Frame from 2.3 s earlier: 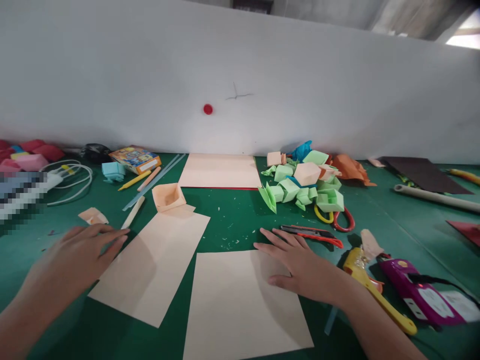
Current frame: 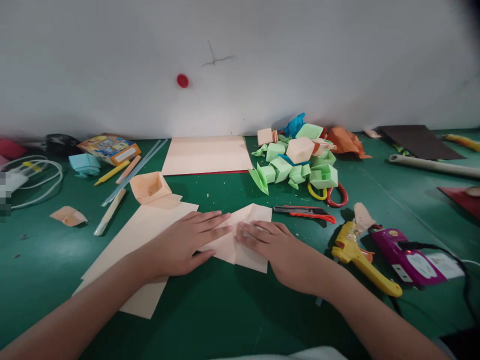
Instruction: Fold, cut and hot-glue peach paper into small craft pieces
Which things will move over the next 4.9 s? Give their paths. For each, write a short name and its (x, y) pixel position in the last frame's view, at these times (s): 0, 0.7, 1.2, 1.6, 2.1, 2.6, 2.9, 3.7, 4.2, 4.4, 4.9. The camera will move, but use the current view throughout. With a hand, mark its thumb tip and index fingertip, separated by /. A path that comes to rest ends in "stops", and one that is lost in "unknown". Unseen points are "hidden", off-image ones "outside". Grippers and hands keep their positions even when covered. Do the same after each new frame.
left hand: (213, 249)/(234, 229) (212, 247)/(234, 232) (183, 241)/(202, 235) (184, 239)/(198, 234) (185, 237)/(198, 232) (187, 239)/(200, 226) (185, 239)/(199, 235) (184, 242)/(189, 237) (182, 240)/(187, 237) (179, 242)/(187, 237) (170, 243)/(182, 247)
right hand: (275, 260)/(237, 239) (278, 260)/(235, 247) stops

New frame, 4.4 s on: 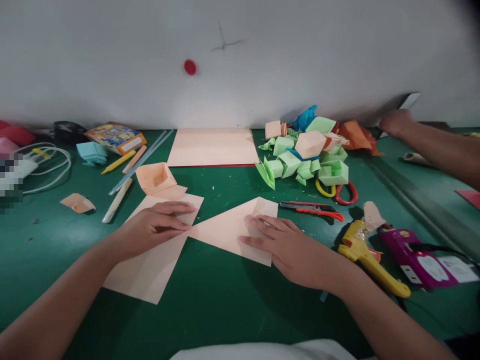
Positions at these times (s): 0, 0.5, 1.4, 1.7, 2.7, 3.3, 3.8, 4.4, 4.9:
peach paper sheet (diagonal fold): (240, 229) (239, 230) (241, 231) (240, 230) (236, 232) (244, 235) (239, 242) (246, 242) (256, 249)
red and black utility knife: (313, 210) (313, 210) (313, 210) (313, 210) (313, 210) (313, 210) (304, 207) (289, 200) (276, 213)
left hand: (184, 231)/(192, 228) (175, 233)/(187, 236) (192, 251)/(211, 234) (200, 266)/(209, 235) (200, 266)/(207, 238) (202, 270)/(212, 247) (222, 253)/(238, 223) (227, 249)/(239, 220) (224, 253)/(236, 238)
right hand: (277, 254)/(241, 239) (277, 253)/(241, 240) (278, 254)/(241, 241) (273, 251)/(239, 241) (231, 229)/(242, 203) (278, 218)/(275, 198) (318, 211)/(310, 199) (296, 211)/(287, 198) (284, 218)/(275, 215)

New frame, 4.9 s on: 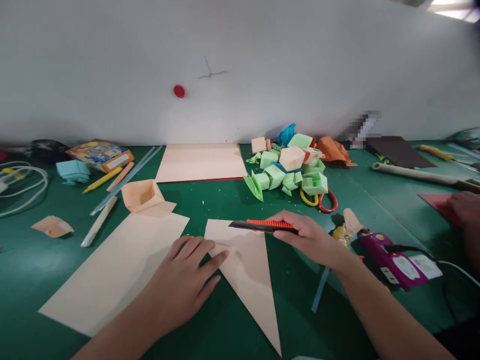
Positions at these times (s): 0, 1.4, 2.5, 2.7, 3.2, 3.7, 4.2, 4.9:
peach paper sheet (diagonal fold): (247, 265) (252, 273) stops
red and black utility knife: (265, 226) (246, 249) (246, 249) (246, 250) (248, 249) (252, 248) (255, 247) (258, 246)
left hand: (216, 272)/(228, 255) (230, 304)/(241, 276) stops
right hand: (273, 231)/(265, 229) (251, 254)/(248, 249) (252, 253)/(244, 247) (253, 254)/(244, 247) (255, 253)/(246, 246) (259, 251)/(250, 245) (263, 249)/(252, 243) (266, 249)/(255, 242)

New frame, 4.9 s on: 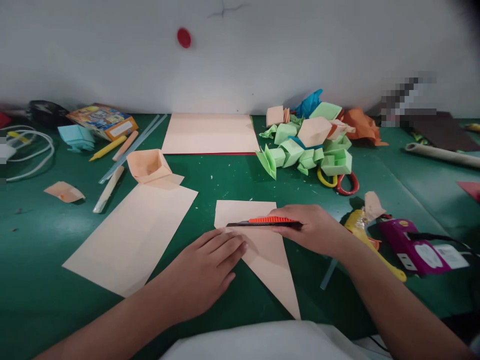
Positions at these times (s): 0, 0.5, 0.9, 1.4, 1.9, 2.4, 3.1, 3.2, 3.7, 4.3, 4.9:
red and black utility knife: (267, 222) (270, 222) (271, 222) (272, 221) (273, 221) (274, 221) (278, 221) (278, 221) (281, 221) (284, 221) (285, 221)
right hand: (276, 225)/(264, 218) (278, 224)/(268, 218) (280, 224)/(270, 217) (280, 224)/(270, 217) (282, 224)/(271, 217) (283, 224)/(273, 218) (286, 224)/(273, 218) (286, 224)/(274, 217) (290, 224)/(277, 218) (294, 224)/(280, 217) (295, 224)/(282, 218)

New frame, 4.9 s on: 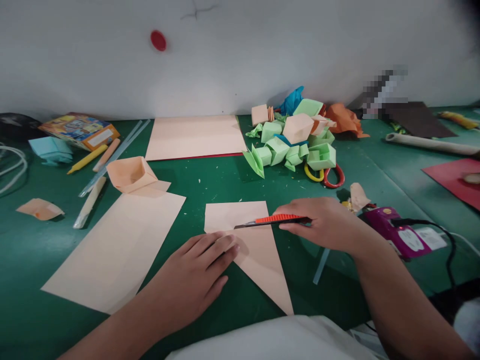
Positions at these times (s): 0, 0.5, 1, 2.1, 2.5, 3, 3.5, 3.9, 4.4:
red and black utility knife: (275, 220) (277, 220) (279, 220) (284, 220) (285, 219) (287, 219) (288, 219) stops
right hand: (284, 223)/(272, 218) (287, 222)/(275, 219) (289, 222)/(277, 218) (292, 222)/(284, 218) (294, 222)/(284, 216) (296, 221)/(286, 217) (297, 221)/(287, 216) stops

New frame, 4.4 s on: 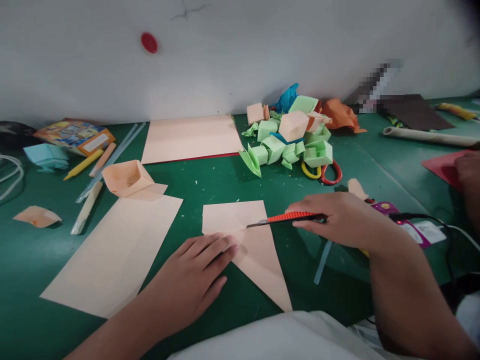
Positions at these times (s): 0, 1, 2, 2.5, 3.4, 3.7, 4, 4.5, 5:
peach paper sheet (diagonal fold): (249, 244) (248, 244) (248, 244) (248, 244) (248, 245) (248, 246) (248, 246) (248, 246) (239, 244)
red and black utility knife: (288, 218) (293, 217) (299, 216) (300, 217) (305, 217) (307, 216) (311, 215) (320, 213) (337, 187)
left hand: (221, 272)/(240, 251) (220, 272)/(239, 252) (220, 270)/(240, 250) (219, 271)/(242, 249) (219, 271)/(239, 251) (219, 270)/(240, 250) (219, 270)/(239, 250) (219, 270)/(240, 250) (206, 256)/(227, 238)
right hand: (296, 220)/(287, 214) (302, 218)/(293, 215) (308, 218)/(299, 215) (310, 218)/(297, 214) (315, 219)/(304, 216) (318, 218)/(306, 215) (320, 219)/(310, 217) (333, 217)/(320, 213) (351, 197)/(336, 178)

